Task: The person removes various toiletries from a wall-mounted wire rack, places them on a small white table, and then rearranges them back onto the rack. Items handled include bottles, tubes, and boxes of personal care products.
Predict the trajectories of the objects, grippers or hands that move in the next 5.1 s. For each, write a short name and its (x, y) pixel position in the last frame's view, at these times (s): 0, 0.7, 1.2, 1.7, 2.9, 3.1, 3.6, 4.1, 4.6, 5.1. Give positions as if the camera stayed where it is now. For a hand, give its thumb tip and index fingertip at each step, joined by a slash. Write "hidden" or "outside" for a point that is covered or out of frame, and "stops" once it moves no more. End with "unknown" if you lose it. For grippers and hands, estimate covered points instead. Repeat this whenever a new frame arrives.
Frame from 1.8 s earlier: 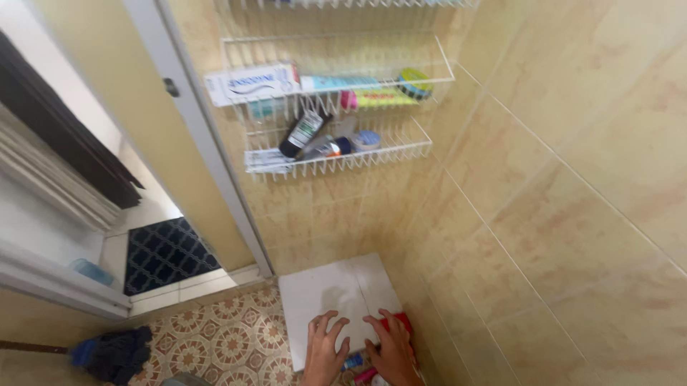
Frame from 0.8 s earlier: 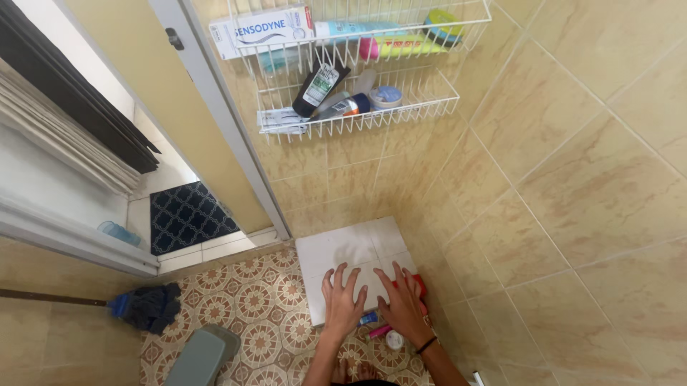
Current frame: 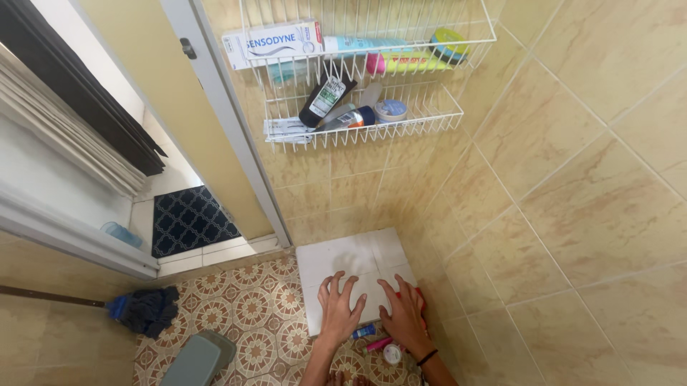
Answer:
white three-tier wire rack: (363, 49) (363, 49) (363, 49) (363, 49) (338, 81) (341, 73) (338, 91) (350, 131) (353, 176) (353, 192)
pump bottle with green top: hidden hidden hidden outside outside outside outside (270, 74) (288, 145) (287, 178)
white shampoo bottle with blue cap: hidden hidden outside outside (345, 1) outside (342, 14) (352, 93) (357, 149) (352, 174)
left hand: (364, 298)/(356, 279) (364, 265)/(359, 253) (354, 160)/(338, 141) (349, 107)/(319, 117) (342, 97)/(319, 107) (342, 89)/(316, 100) (339, 108)/(318, 113) (343, 162)/(327, 165) (343, 207)/(327, 213) (344, 227)/(325, 231)
right hand: (382, 309)/(380, 280) (386, 268)/(386, 253) (380, 183)/(377, 176) (372, 148)/(361, 150) (362, 147)/(359, 141) (363, 142)/(355, 139) (362, 156)/(358, 154) (362, 198)/(355, 197) (361, 239)/(353, 239) (363, 251)/(357, 252)

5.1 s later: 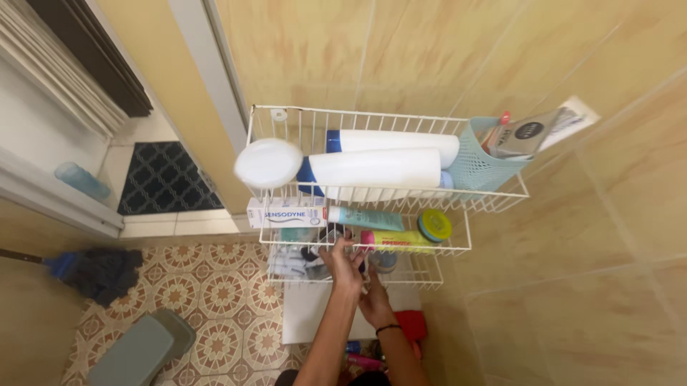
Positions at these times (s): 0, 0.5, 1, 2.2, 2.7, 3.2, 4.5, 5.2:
white three-tier wire rack: (367, 206) (358, 217) (354, 228) (375, 222) (380, 223) stops
pump bottle with green top: (269, 164) (274, 186) (286, 202) (318, 209) (328, 210) (332, 198) (326, 202) (326, 202)
white shampoo bottle with blue cap: (370, 174) (355, 195) (349, 215) (368, 212) (377, 212) (379, 209) (369, 223) (369, 223)
left hand: (350, 242)/(324, 239) (347, 246)/(328, 237) (345, 248)/(334, 238) (368, 244)/(361, 235) (372, 244)/(362, 236) (378, 237)/(381, 233) (357, 271)/(348, 259) (357, 280)/(356, 277)
right hand: (373, 269)/(365, 265) (370, 266)/(368, 259) (367, 269)/(362, 269) (388, 259)/(387, 256) (392, 260)/(391, 258) (395, 271)/(414, 268) (386, 272)/(405, 271) (397, 273)/(407, 277)

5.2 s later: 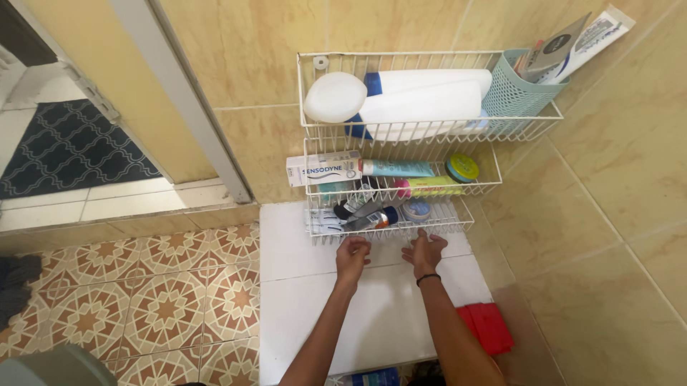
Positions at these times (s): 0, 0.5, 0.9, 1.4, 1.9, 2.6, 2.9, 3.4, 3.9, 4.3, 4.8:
pump bottle with green top: (335, 99) (335, 99) (335, 99) (341, 81) (352, 102) (400, 338) (400, 313) (347, 292) (338, 293) (328, 289) (328, 292)
left hand: (367, 246)/(365, 242) (381, 229)/(370, 225) (353, 141)/(299, 73) (346, 117)/(321, 54) (317, 137)/(287, 59) (353, 353)/(354, 348) (358, 331)/(379, 280) (327, 315)/(351, 275) (330, 312)/(342, 273) (329, 312)/(334, 273) (319, 304)/(330, 273)
right hand: (418, 231)/(430, 237) (426, 212)/(430, 210) (428, 231)/(430, 224) (391, 218)/(392, 210) (375, 221)/(377, 214) (417, 329)/(431, 310) (395, 311)/(429, 297) (346, 292)/(356, 275) (346, 296)/(345, 277) (333, 305)/(332, 272) (382, 253)/(400, 252)

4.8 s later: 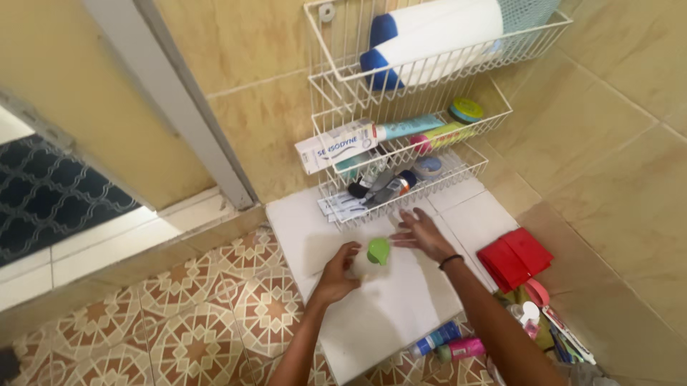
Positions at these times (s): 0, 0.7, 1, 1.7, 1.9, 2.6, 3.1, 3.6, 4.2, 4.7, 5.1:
left hand: (358, 280)/(358, 248) (332, 249)/(324, 231) (339, 243)/(326, 223) (357, 180)/(340, 145) (353, 185)/(342, 150) (349, 189)/(359, 158) (337, 200)/(362, 179) (353, 185)/(364, 163) (363, 168)/(361, 170) (367, 173)/(364, 168) (367, 179)/(362, 181)
right hand: (403, 212)/(415, 209) (388, 187)/(386, 190) (389, 186)/(386, 190) (388, 185)/(380, 195) (389, 186)/(383, 194) (393, 186)/(393, 199) (408, 191)/(406, 202) (422, 201)/(431, 199) (402, 201)/(418, 200) (407, 194)/(410, 214) (413, 201)/(411, 214)

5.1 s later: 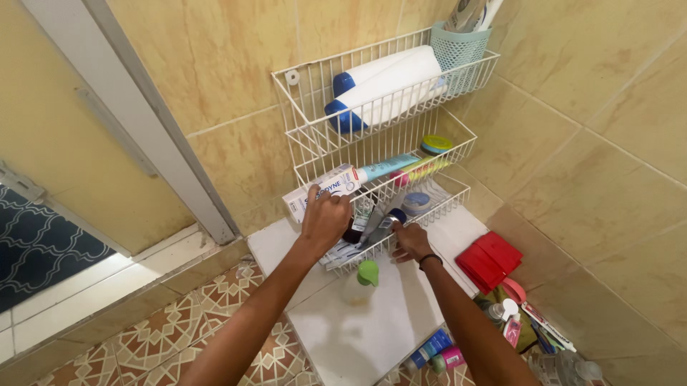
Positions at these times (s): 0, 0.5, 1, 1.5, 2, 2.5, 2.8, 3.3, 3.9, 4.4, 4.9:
pump bottle with green top: (361, 285) (361, 285) (361, 285) (361, 285) (361, 285) (361, 285) (361, 285) (374, 295) (376, 295) (410, 282) (468, 225)
left hand: (347, 204)/(343, 206) (354, 206)/(348, 211) (354, 205)/(349, 209) (358, 206)/(353, 211) (359, 208)/(355, 210) (362, 208)/(355, 210) (359, 209)/(359, 198) (373, 295)/(389, 286) (375, 298)/(386, 284) (414, 287)/(422, 260) (382, 276)/(396, 253)
right hand: (393, 222)/(394, 235) (397, 226)/(403, 242) (398, 222)/(400, 240) (400, 224)/(401, 237) (405, 221)/(401, 236) (406, 221)/(401, 233) (409, 220)/(406, 232) (407, 217)/(414, 233) (424, 241)/(427, 243) (403, 298)/(407, 268) (463, 228)/(479, 221)

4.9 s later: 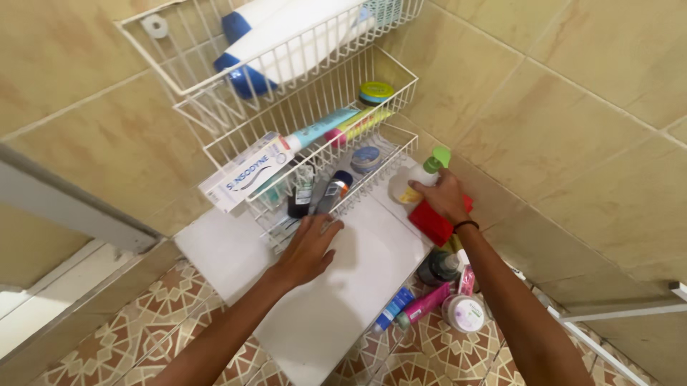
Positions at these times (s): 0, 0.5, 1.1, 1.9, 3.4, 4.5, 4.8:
pump bottle with green top: (414, 182) (392, 190) (386, 197) stops
white shampoo bottle with blue cap: (295, 45) (295, 45) (295, 45) (281, 12) (341, 96) (354, 236) (360, 224)
left hand: (331, 253)/(342, 226) (317, 252)/(338, 233) (321, 228)/(332, 216) (238, 51)/(231, 43) (284, 47)/(255, 19) (376, 245)/(350, 225) (375, 231)/(354, 210)
right hand: (411, 183)/(427, 171) (389, 204)/(397, 183) (449, 157)/(455, 145) outside (395, 135)/(413, 123) (429, 305)/(424, 292) (465, 348)/(456, 337)

